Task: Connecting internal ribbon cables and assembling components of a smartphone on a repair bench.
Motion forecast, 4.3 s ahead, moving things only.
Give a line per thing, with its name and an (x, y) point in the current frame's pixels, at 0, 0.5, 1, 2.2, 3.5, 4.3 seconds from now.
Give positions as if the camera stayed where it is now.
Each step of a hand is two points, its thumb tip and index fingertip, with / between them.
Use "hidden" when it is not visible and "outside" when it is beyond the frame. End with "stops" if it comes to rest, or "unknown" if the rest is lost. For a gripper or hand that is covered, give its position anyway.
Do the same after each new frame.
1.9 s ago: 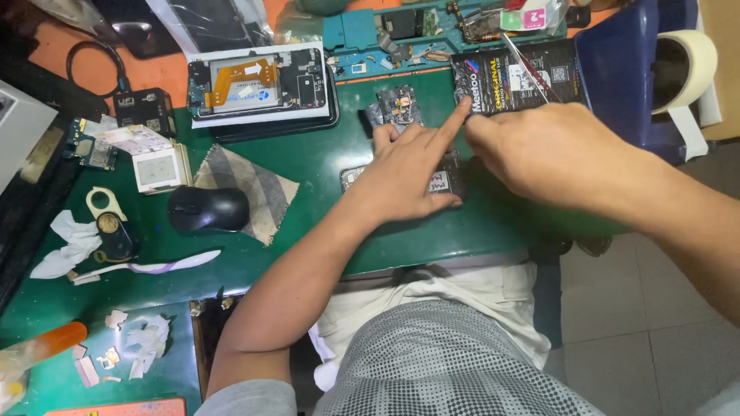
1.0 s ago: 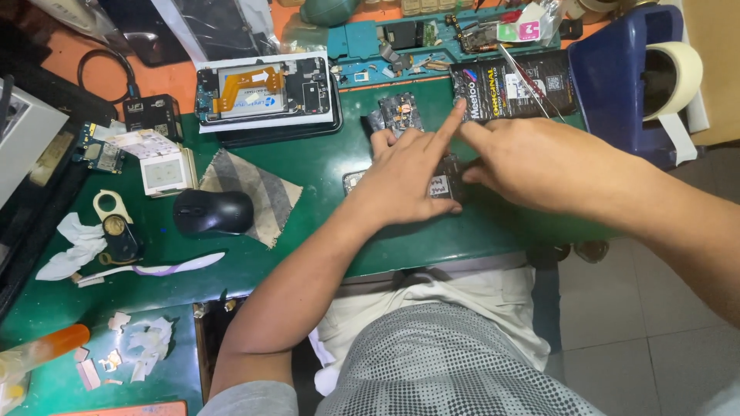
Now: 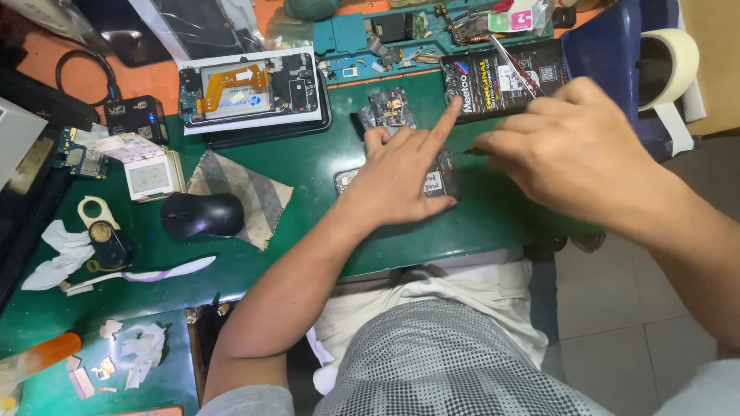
precision screwdriver with red cap: (476, 151) (508, 153) (522, 144) stops
small black phone speaker cover: (449, 174) (449, 174) (449, 174) (456, 161) (403, 117) (411, 115)
left hand: (456, 206)/(455, 103) (446, 211)/(443, 109) (434, 208)/(438, 145) (435, 203)/(437, 150) (390, 120)/(392, 107) (422, 228)/(436, 149)
right hand: (486, 150)/(486, 141) (489, 170)/(502, 161) (448, 181)/(465, 190) (472, 164)/(471, 176) (542, 166)/(561, 143) (528, 164)/(536, 151)

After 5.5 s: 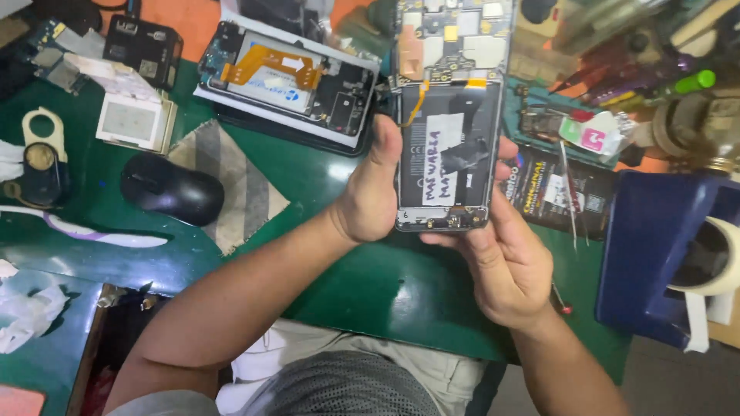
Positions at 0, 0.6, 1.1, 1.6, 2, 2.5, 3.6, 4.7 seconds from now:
opened smartphone with handwritten battery label: (449, 106) (455, 114) (451, 118) (447, 119) (450, 118) (455, 125) (444, 131) (446, 134)
left hand: (382, 122)/(498, 139) (376, 124)/(493, 142) (379, 126)/(495, 139) (384, 116)/(493, 135) (389, 128)/(497, 147) (395, 155)/(495, 158) (395, 138)/(490, 147) (395, 142)/(494, 149)
right hand: (476, 233)/(478, 176) (470, 237)/(486, 183) (467, 239)/(484, 189) (468, 240)/(483, 187) (467, 241)/(482, 189) (468, 237)/(476, 199) (453, 250)/(450, 246) (464, 257)/(449, 252)

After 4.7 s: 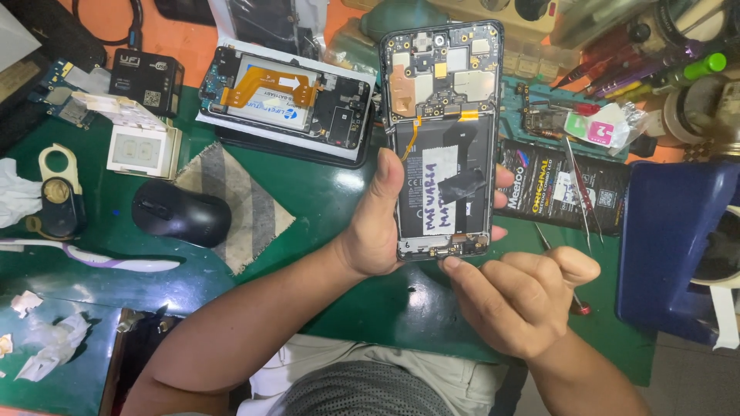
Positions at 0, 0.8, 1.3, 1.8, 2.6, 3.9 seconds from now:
left hand: (388, 154)/(490, 153) (385, 153)/(495, 160) (385, 150)/(494, 159) (386, 155)/(493, 155) (469, 227)/(498, 155) (457, 220)/(496, 155)
right hand: (468, 263)/(452, 259) (471, 267)/(453, 262) (468, 265)/(454, 264) (471, 266)/(453, 260) (475, 251)/(461, 247) (461, 248)/(457, 247)

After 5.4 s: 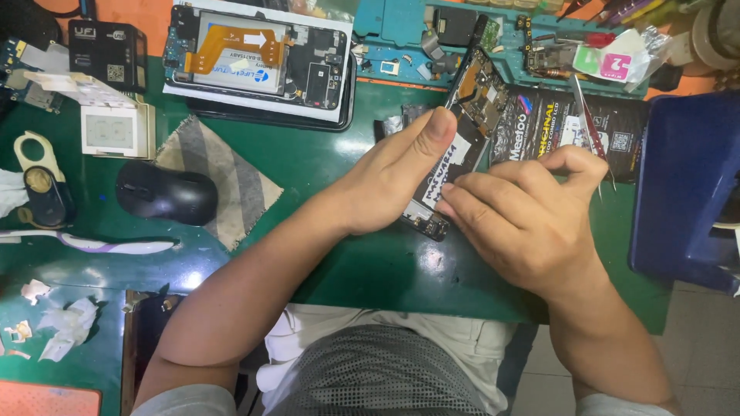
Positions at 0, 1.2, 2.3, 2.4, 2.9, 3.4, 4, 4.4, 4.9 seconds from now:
opened smartphone with handwritten battery label: (459, 136) (452, 93) (460, 99) (459, 101) (455, 102) (455, 103) (538, 51) (506, 63) (482, 73)
left hand: (443, 116)/(463, 152) (419, 163)/(436, 81) (434, 182)/(457, 104) (431, 178)/(453, 104) (432, 173)/(450, 102) (430, 174)/(443, 104) (484, 148)/(479, 83) (481, 154)/(481, 147) (464, 150)/(455, 145)
right hand: (441, 194)/(448, 196) (480, 188)/(461, 146) (462, 200)/(450, 171) (459, 199)/(448, 169) (455, 198)/(450, 172) (452, 193)/(448, 176) (509, 155)/(504, 129) (483, 161)/(478, 138) (472, 158)/(467, 137)

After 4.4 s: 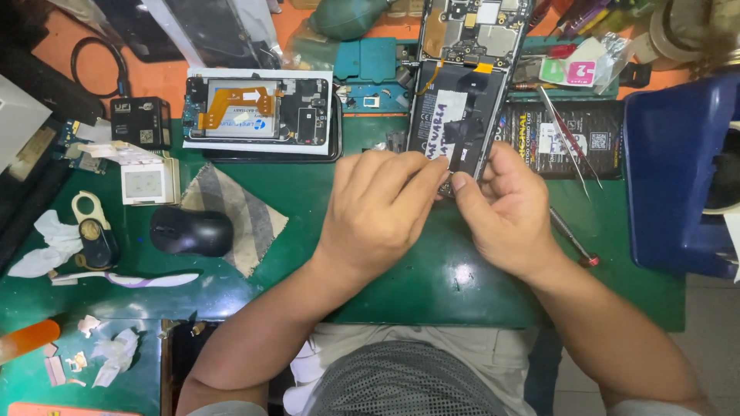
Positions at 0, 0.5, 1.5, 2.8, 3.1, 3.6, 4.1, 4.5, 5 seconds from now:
opened smartphone with handwritten battery label: (462, 90) (447, 99) (451, 100) (427, 122) (428, 125) (402, 127) (409, 130) (415, 134) (429, 140)
left hand: (441, 172)/(441, 167) (423, 172)/(420, 167) (429, 172)/(423, 161) (420, 182)/(432, 132) (407, 178)/(418, 129) (401, 178)/(433, 124) (402, 168)/(428, 131) (410, 167)/(434, 139) (421, 186)/(451, 140)
right hand: (457, 177)/(449, 157) (451, 174)/(444, 156) (455, 180)/(451, 161) (471, 203)/(442, 183) (474, 209)/(438, 188) (448, 204)/(466, 193) (426, 208)/(427, 206) (425, 211)/(424, 208) (444, 209)/(451, 207)

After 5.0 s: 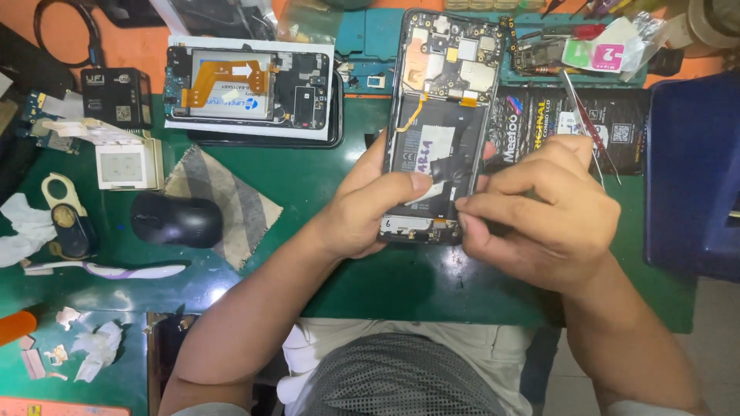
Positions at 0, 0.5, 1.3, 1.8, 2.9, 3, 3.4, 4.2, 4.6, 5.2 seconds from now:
left hand: (429, 180)/(464, 129) (435, 184)/(458, 121) (446, 213)/(464, 126) (451, 228)/(475, 131) (446, 227)/(466, 144) (447, 225)/(462, 140) (442, 221)/(460, 138) (434, 220)/(455, 128) (430, 223)/(451, 133) (426, 223)/(452, 135)
right hand: (454, 206)/(461, 204) (442, 223)/(452, 203) (455, 200)/(463, 198) (451, 215)/(466, 198) (467, 216)/(470, 207) (469, 215)/(468, 202) (473, 204)/(467, 197) stops

